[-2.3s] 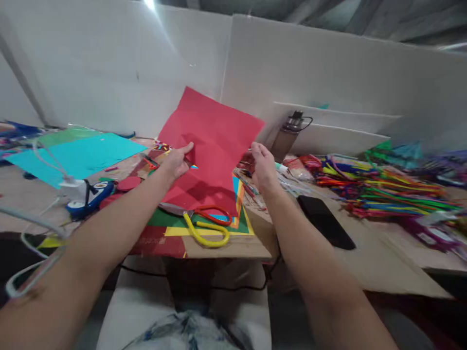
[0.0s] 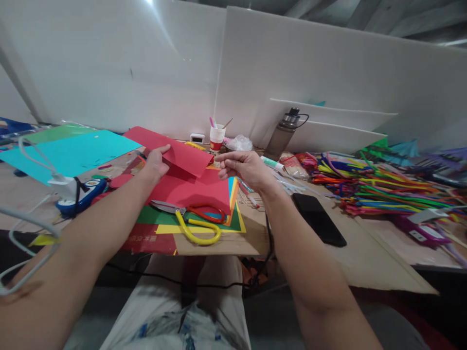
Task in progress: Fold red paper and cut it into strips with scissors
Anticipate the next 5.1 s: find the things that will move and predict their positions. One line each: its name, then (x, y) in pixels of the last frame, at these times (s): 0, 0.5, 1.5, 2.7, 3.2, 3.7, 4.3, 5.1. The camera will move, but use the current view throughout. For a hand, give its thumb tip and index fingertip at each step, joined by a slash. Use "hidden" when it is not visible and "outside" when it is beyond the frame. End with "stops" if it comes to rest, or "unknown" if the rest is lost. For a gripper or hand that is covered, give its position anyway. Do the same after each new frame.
red paper sheet: (172, 151) (170, 149) (172, 141) (181, 173) (193, 161) (217, 141) (206, 154) (202, 158)
scissors with yellow and red handles: (190, 219) (188, 219) (221, 181) hidden (219, 184) stops
left hand: (171, 146)/(172, 143) (168, 144)/(169, 141) (163, 134)/(164, 130) (182, 160)/(187, 160) unknown
right hand: (222, 162)/(216, 160) (197, 231)/(188, 216) (221, 185)/(223, 177) (197, 207)/(196, 170) (224, 172)/(214, 162) (243, 146)/(253, 137) (231, 159)/(227, 155) (216, 169)/(215, 167)

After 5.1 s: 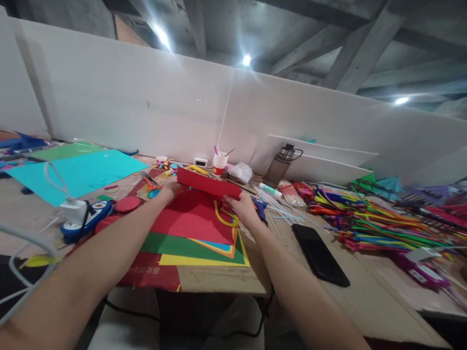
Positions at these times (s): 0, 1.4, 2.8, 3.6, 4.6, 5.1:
red paper sheet: (209, 184) (212, 190) (218, 182) (200, 185) (204, 182) (194, 176)
left hand: (190, 174)/(192, 170) (196, 191)/(195, 184) (195, 177)/(194, 184) (197, 182)/(201, 187) (216, 192)/(212, 187) (204, 178)/(203, 176)
right hand: (223, 196)/(221, 193) (227, 193)/(230, 191) (236, 186)/(235, 187) (218, 200)/(225, 189) (231, 189)/(232, 192) (248, 187)/(238, 178)

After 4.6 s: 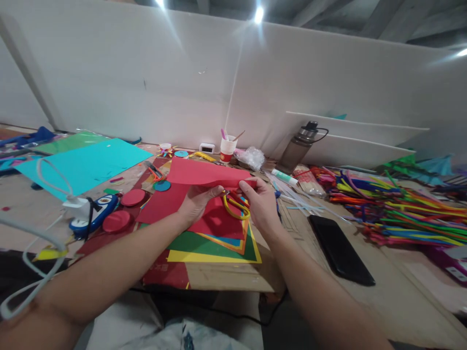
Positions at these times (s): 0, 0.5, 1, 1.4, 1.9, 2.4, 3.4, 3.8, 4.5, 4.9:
red paper sheet: (209, 174) (197, 169) (214, 161) (202, 159) (206, 177) (210, 174) (214, 174) (212, 177) stops
left hand: (222, 186)/(219, 179) (208, 170)/(207, 168) unknown
right hand: (240, 182)/(242, 185) (261, 181)/(248, 169) (248, 180)/(258, 153) (221, 194)/(226, 179) (231, 185)/(233, 192) stops

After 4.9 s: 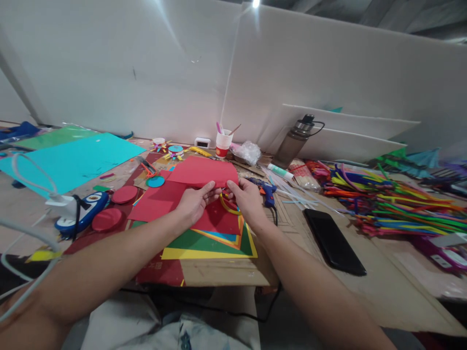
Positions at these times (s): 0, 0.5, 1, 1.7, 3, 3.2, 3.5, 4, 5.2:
red paper sheet: (204, 172) (203, 172) (204, 173) (202, 174) (218, 167) (217, 169) (218, 170) (221, 171) (221, 172)
left hand: (215, 183)/(215, 184) (214, 183)/(215, 183) (215, 183)/(216, 184) (217, 183)/(216, 185) (198, 163)/(194, 163) (198, 163)/(193, 162) (199, 164)/(195, 165) (200, 169)/(193, 170) (201, 172)/(191, 173)
right hand: (227, 181)/(229, 187) (228, 180)/(229, 187) (222, 184)/(223, 185) (223, 184)/(224, 189) (244, 171)/(253, 163) (244, 170)/(248, 171) (246, 169)/(250, 172) (246, 171)/(251, 175) (244, 174)/(249, 176)

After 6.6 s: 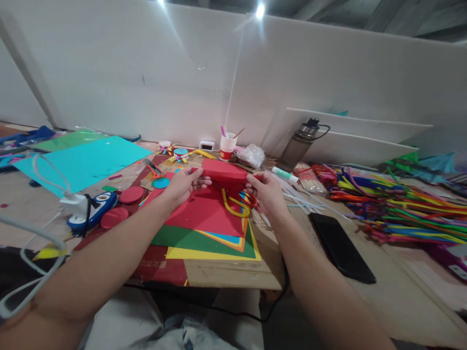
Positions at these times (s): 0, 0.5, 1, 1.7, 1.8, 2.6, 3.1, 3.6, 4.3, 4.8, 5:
red paper sheet: (225, 174) (224, 173) (225, 172) (224, 172) (224, 172) (219, 174) (217, 174) (215, 175) (215, 175) (212, 175) (211, 173)
left hand: (204, 169)/(202, 172) (202, 169)/(203, 170) (200, 169)/(202, 170) (202, 173)/(201, 173) (202, 174)/(200, 174) (216, 179)/(217, 183) (216, 182)/(219, 186) (217, 181)/(218, 184) (219, 184)/(222, 185) (217, 184)/(220, 185) (216, 183)/(218, 184)
right hand: (246, 174)/(253, 177) (245, 176)/(253, 180) (248, 174)/(254, 177) (248, 175)/(256, 177) (248, 176)/(255, 177) (238, 179)/(246, 181) (234, 180)/(243, 182) (235, 180)/(243, 181) (235, 180)/(247, 176) (240, 177)/(246, 174) (239, 175)/(238, 180)

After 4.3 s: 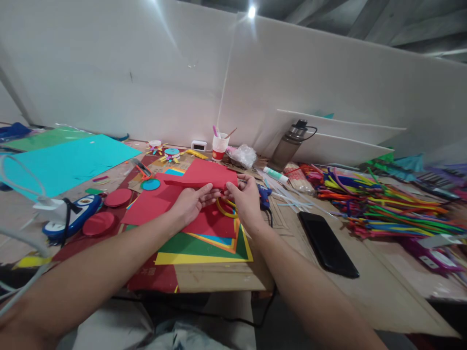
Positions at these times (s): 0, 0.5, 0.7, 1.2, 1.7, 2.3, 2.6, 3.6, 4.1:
left hand: (210, 185)/(214, 187) (208, 185)/(211, 187) (207, 184)/(210, 186) (212, 187)/(215, 191) (210, 186)/(214, 190) (206, 183)/(210, 188) (204, 182)/(208, 187) (197, 177)/(201, 183) (202, 178)/(203, 182)
right hand: (227, 182)/(239, 177) (232, 178)/(237, 176) (230, 176)/(230, 181) (218, 187)/(219, 188) (221, 183)/(221, 190) stops

